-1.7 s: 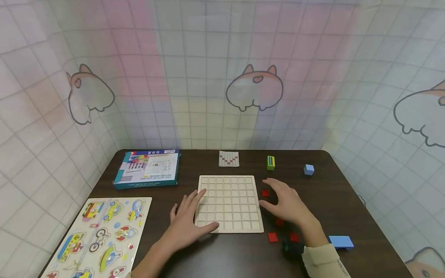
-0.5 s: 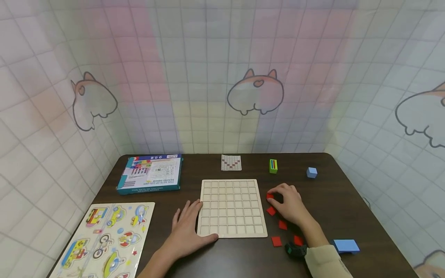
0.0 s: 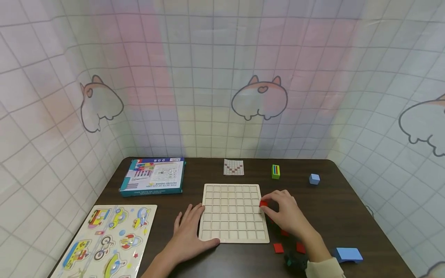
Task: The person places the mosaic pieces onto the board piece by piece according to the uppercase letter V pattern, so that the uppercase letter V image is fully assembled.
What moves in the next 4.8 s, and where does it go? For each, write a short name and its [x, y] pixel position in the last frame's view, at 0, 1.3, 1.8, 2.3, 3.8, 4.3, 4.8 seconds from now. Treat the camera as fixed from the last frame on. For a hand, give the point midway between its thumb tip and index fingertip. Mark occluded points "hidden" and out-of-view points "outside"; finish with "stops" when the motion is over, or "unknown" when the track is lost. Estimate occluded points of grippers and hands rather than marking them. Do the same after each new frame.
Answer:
red square mosaic tile: [264, 203] [237, 224] [234, 227] stops
right hand: [258, 202] [235, 220] [232, 223] [231, 222] [263, 204] [268, 209] [269, 211]

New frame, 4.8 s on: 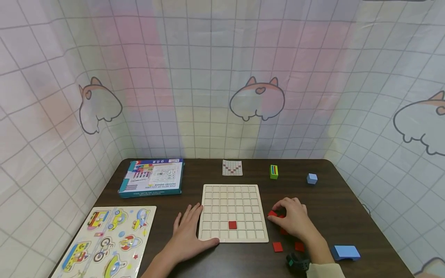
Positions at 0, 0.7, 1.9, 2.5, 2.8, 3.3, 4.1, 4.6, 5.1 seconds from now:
red square mosaic tile: [273, 215] [270, 210] [247, 211] [237, 213] [233, 215] [227, 217] stops
right hand: [268, 211] [265, 208] [244, 210] [234, 212] [230, 212] [224, 214] [221, 214] [225, 211] [238, 210]

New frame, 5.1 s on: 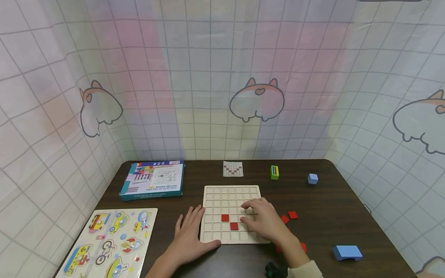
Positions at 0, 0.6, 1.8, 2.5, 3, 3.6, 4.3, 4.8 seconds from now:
red square mosaic tile: [285, 219] [285, 219] [285, 219] [286, 220] [281, 216] [266, 212] [255, 210] [247, 210]
right hand: [239, 211] [256, 210] [275, 215] [279, 218] [274, 214] [260, 210] [249, 210] [242, 210]

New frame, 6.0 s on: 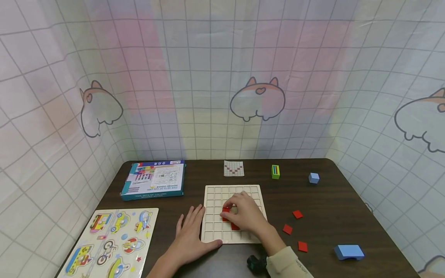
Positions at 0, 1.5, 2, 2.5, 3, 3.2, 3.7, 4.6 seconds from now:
right hand: [222, 208] [215, 207] [224, 207] [234, 213] [244, 220] [247, 222] [260, 229] [272, 241]

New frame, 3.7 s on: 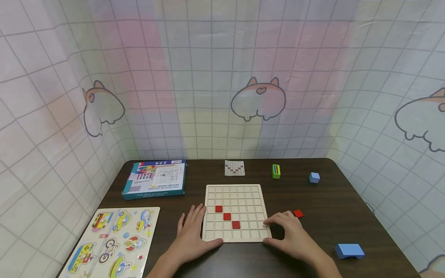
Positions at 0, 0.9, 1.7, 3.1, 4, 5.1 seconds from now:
red square mosaic tile: hidden [281, 245] [279, 238] [249, 216] [226, 208] [211, 200]
right hand: [261, 228] [273, 240] [271, 234] [244, 214] [222, 206] [207, 198]

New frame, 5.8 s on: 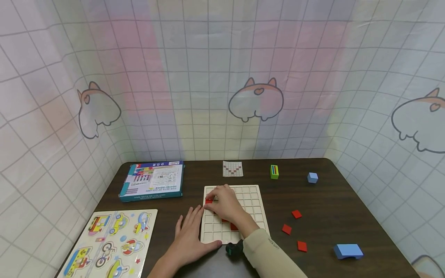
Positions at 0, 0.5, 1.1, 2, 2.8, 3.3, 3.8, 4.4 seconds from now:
right hand: [205, 200] [205, 200] [213, 201] [228, 208] [247, 214] [259, 217] [272, 218] [280, 223]

